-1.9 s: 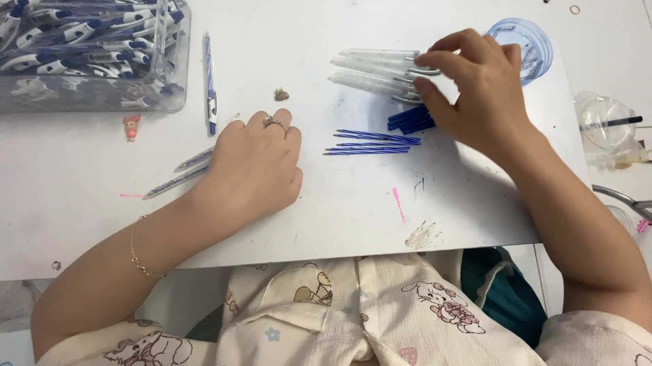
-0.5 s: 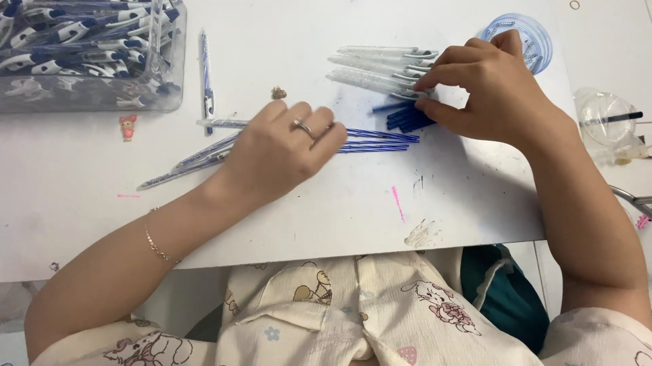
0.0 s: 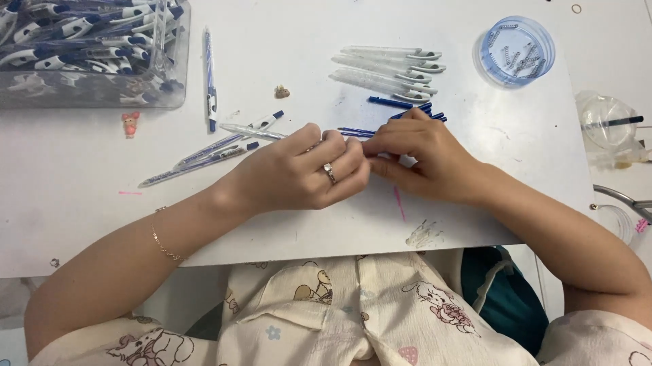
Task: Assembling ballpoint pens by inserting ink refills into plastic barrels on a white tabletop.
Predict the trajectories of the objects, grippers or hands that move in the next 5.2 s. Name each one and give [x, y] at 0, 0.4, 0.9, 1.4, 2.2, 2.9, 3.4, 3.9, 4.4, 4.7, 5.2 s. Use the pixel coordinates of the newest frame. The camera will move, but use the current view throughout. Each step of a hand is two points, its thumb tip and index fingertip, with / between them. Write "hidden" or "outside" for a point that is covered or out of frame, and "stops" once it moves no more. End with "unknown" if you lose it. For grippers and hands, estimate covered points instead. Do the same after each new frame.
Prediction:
clear pen with white clip: [290, 139] [275, 124] [265, 118] [252, 111] [285, 143] [304, 135] [383, 65] hidden hidden hidden hidden
clear pen with white clip: [230, 140] [230, 140] [230, 140] [230, 140] [230, 140] [230, 140] [230, 140] [230, 140] [230, 140] [230, 140] [249, 138]
left hand: [356, 146]/[354, 157] [340, 122]/[341, 136] [323, 110]/[333, 126] [301, 105]/[301, 133] [355, 145]/[346, 157] [341, 129]/[365, 141] [354, 143]/[360, 134] [338, 139]/[348, 142] [346, 145]/[350, 133] [346, 142]/[348, 132] [256, 135]/[258, 124]
right hand: [367, 162]/[359, 158] [392, 144]/[394, 145] [416, 133]/[421, 140] [424, 134]/[426, 140] [377, 162]/[369, 161] [416, 109]/[407, 91] [424, 70]/[422, 72] [426, 80]/[426, 65] [431, 122]/[418, 106] [422, 127]/[409, 107] [410, 111]/[400, 98]

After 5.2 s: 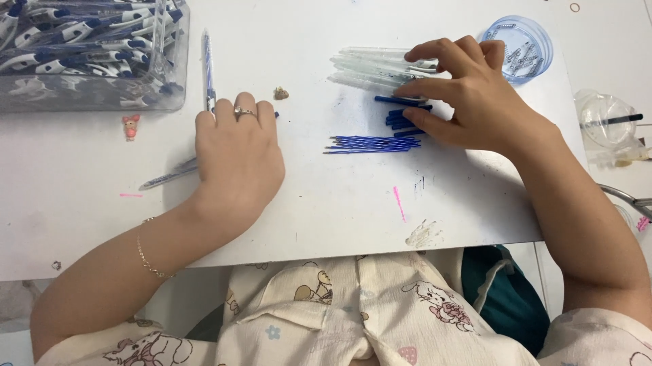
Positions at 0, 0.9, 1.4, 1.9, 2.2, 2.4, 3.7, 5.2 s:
clear pen with white clip: [245, 139] [280, 136] [295, 140] [250, 105] [261, 105] [283, 125] hidden hidden
clear pen with white clip: [209, 81] [209, 81] [209, 81] [209, 81] [209, 81] [209, 81] [209, 81] [307, 130]
left hand: [255, 136]/[257, 125] [312, 119]/[338, 115] [317, 135]/[356, 135] [286, 101]/[316, 107] [313, 107]/[334, 117] [339, 135]/[354, 146] [307, 105]/[327, 90] [332, 147]/[327, 139]
right hand: [408, 111]/[398, 98] [408, 105]/[411, 103] [387, 146]/[383, 128] [407, 138]/[412, 137] [399, 139]/[402, 135] [386, 137]/[361, 134] [393, 95]/[387, 92] [362, 173]/[352, 169]

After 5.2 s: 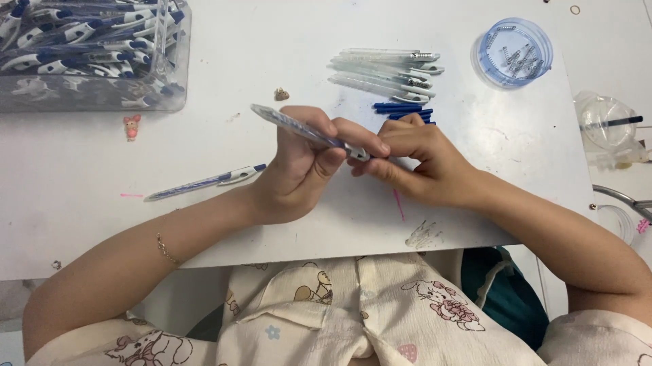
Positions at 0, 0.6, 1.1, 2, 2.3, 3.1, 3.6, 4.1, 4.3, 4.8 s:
clear pen with white clip: [311, 133] [218, 54] [243, 47] [332, 143] [335, 141] [304, 144] [293, 138] [290, 130] [307, 111] [326, 136]
left hand: [335, 150]/[330, 142] [242, 56]/[220, 50] [265, 59]/[252, 40] [342, 129]/[325, 135] [336, 136]/[328, 135] [323, 159]/[356, 157] [313, 154]/[350, 141] [310, 144]/[352, 140] [325, 131]/[350, 136] [359, 158]/[329, 89]
right hand: [364, 175]/[354, 172] [415, 97]/[411, 91] [421, 96]/[417, 95] [419, 103]/[411, 97] [403, 121]/[393, 108] [349, 188]/[340, 176] [342, 181]/[339, 164] [381, 152]/[374, 156] [491, 61]/[495, 72] [548, 67]/[551, 62]

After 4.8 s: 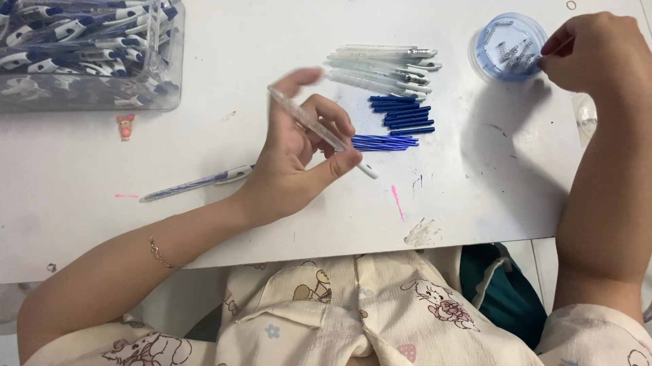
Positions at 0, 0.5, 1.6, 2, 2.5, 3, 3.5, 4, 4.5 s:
clear pen with white clip: [202, 182] [202, 182] [203, 181] [269, 158] [291, 151] [279, 124] [285, 129] [287, 128] [264, 104]
clear pen with white clip: [323, 132] [335, 138] [381, 57] hidden hidden hidden hidden hidden hidden
left hand: [356, 154]/[325, 84] [351, 145]/[328, 107] [246, 200]/[225, 167] [286, 155]/[309, 142] [307, 149]/[351, 124] [320, 116]/[347, 132] [341, 135]/[358, 147] [337, 132]/[354, 145] [323, 111]/[337, 119]
right hand: [545, 62]/[548, 57] [537, 42]/[535, 41] [414, 64]/[408, 61] [381, 125]/[379, 107] [389, 128]/[389, 126] [410, 111]/[407, 93] [375, 146]/[372, 149] [375, 154]/[371, 157] [412, 137]/[414, 144]

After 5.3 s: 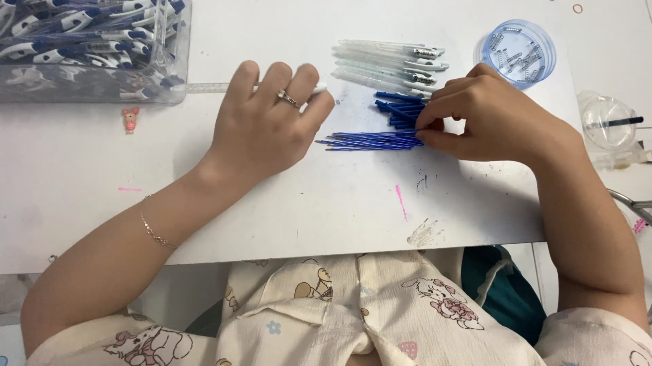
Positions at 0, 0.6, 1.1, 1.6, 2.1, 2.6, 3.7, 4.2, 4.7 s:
clear pen with white clip: [255, 88] [287, 120] [289, 122] [313, 121] [381, 55] hidden hidden hidden hidden
left hand: [298, 87]/[305, 108] [347, 128]/[334, 147] [337, 128]/[368, 133] [329, 113]/[371, 130] [261, 53]/[285, 19] unknown
right hand: [423, 134]/[424, 138] [387, 152]/[375, 137] [404, 125]/[402, 129] [429, 91]/[416, 75] [422, 68]/[422, 65] [423, 78]/[424, 64] [428, 76]/[426, 70] [424, 77]/[423, 69] [417, 86]/[414, 75]

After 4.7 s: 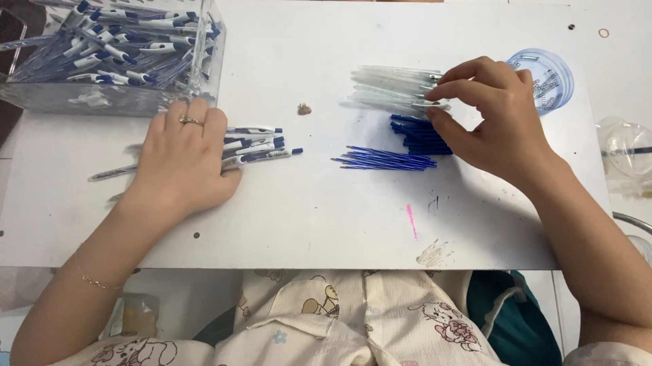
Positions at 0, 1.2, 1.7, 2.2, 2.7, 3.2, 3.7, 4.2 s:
clear pen with white clip: hidden [325, 146] [325, 179] [326, 180] [300, 165] [285, 151] [268, 122] [287, 141]
thin blue ink refill: hidden hidden hidden hidden [380, 143] [374, 124] [353, 86] hidden
dark blue pen plunger: hidden hidden hidden hidden [425, 128] [442, 106] [425, 122] hidden
left hand: [234, 168]/[212, 132] [328, 135]/[319, 147] [352, 179]/[356, 184] [349, 174]/[346, 200] [331, 158]/[364, 146] [308, 143]/[355, 117] [309, 104]/[317, 97] [326, 133]/[337, 140]
right hand: [431, 112]/[428, 101] [394, 145]/[405, 148] [394, 166]/[401, 157] [415, 165]/[405, 159] [446, 125]/[439, 124] [467, 94]/[464, 97] [437, 118]/[442, 120] [404, 149]/[402, 147]

